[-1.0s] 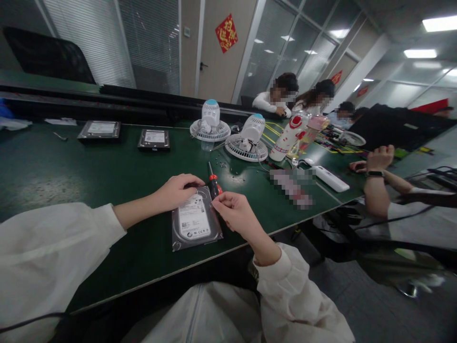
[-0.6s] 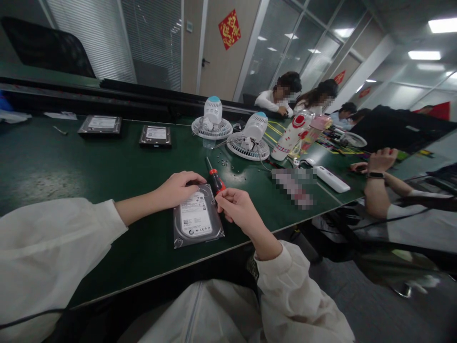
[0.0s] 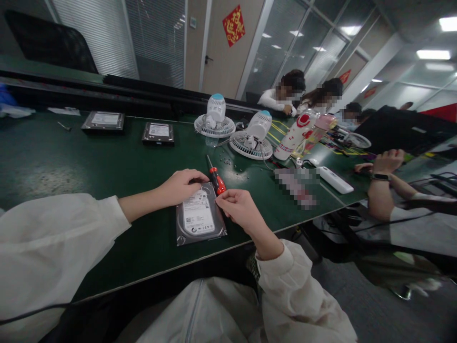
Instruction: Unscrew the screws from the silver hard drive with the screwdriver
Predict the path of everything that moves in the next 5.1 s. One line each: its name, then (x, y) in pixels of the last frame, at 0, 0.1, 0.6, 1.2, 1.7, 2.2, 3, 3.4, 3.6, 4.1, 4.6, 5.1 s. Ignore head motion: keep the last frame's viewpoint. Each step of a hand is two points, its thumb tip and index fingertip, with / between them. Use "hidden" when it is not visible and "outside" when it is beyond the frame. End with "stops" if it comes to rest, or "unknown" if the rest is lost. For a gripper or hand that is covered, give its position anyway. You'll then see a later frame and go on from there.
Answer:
red and black screwdriver: (216, 178) (216, 178) (216, 178) (216, 178) (216, 178) (216, 178) (216, 178) (216, 178) (216, 178) (216, 178) (222, 175) (257, 149)
left hand: (200, 184)/(209, 182) (200, 184)/(209, 182) (201, 184)/(209, 181) (200, 184)/(209, 181) (200, 184)/(209, 182) (201, 184)/(209, 182) (201, 184)/(209, 182) (200, 184)/(209, 182) (201, 184)/(209, 182) (201, 177)/(202, 178) (221, 245)/(219, 234) (206, 249)/(225, 236)
right hand: (215, 199)/(217, 203) (215, 199)/(217, 203) (216, 198)/(219, 203) (214, 196)/(220, 204) (215, 197)/(220, 204) (215, 197)/(220, 204) (216, 198)/(220, 203) (216, 199)/(220, 202) (216, 198)/(220, 203) (215, 177)/(226, 175) (220, 174)/(226, 180) (269, 131)/(276, 131)

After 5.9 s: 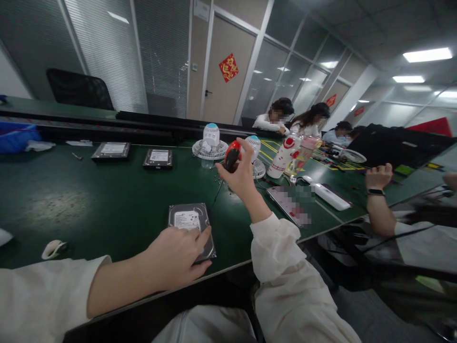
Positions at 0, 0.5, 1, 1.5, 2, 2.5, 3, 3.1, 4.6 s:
red and black screwdriver: (228, 164) (232, 173) (227, 174) (225, 173) (222, 172) (220, 172) (221, 173) (220, 173) (225, 175)
right hand: (218, 165)/(235, 138) (222, 173)/(248, 143) (217, 175)/(238, 147) (217, 177)/(236, 145) (219, 174)/(228, 141) (218, 174)/(228, 139) (232, 168)/(230, 142) (231, 167)/(230, 142) (227, 170)/(231, 144)

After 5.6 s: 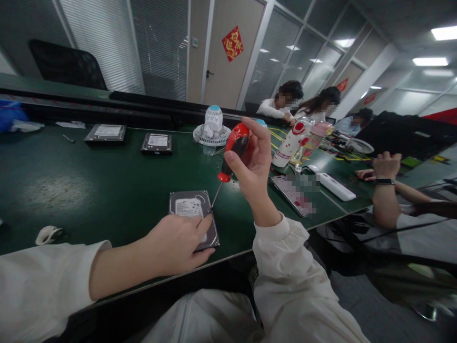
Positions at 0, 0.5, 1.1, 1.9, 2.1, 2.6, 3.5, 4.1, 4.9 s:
right hand: (230, 154)/(240, 121) (244, 150)/(245, 124) (240, 149)/(240, 121) (239, 152)/(241, 120) (236, 154)/(245, 122) (239, 154)/(244, 122) (234, 154)/(246, 121) (241, 153)/(244, 118) (242, 149)/(244, 113)

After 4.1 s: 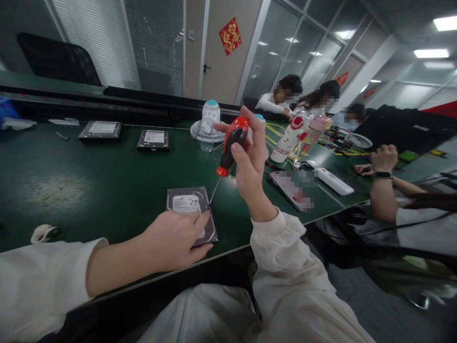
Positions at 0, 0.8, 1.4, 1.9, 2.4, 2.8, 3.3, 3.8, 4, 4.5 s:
right hand: (238, 147)/(241, 111) (239, 144)/(241, 106) (237, 145)/(238, 108) (229, 148)/(242, 114) (241, 147)/(242, 116) (242, 148)/(238, 117) (227, 152)/(243, 115) (238, 143)/(241, 112) (230, 147)/(242, 114) (231, 144)/(241, 111)

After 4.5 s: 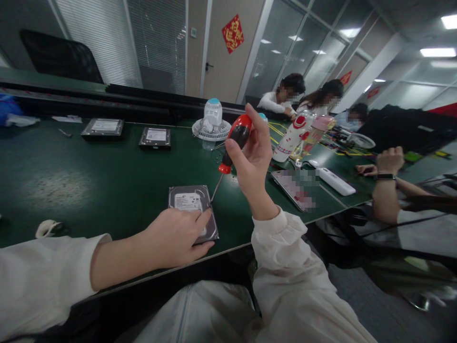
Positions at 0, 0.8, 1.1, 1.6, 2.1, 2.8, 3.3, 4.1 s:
right hand: (233, 142)/(244, 108) (236, 146)/(250, 118) (245, 143)/(248, 111) (237, 144)/(246, 109) (233, 145)/(246, 108) (239, 144)/(243, 113) (245, 144)/(243, 113) (244, 145)/(243, 114)

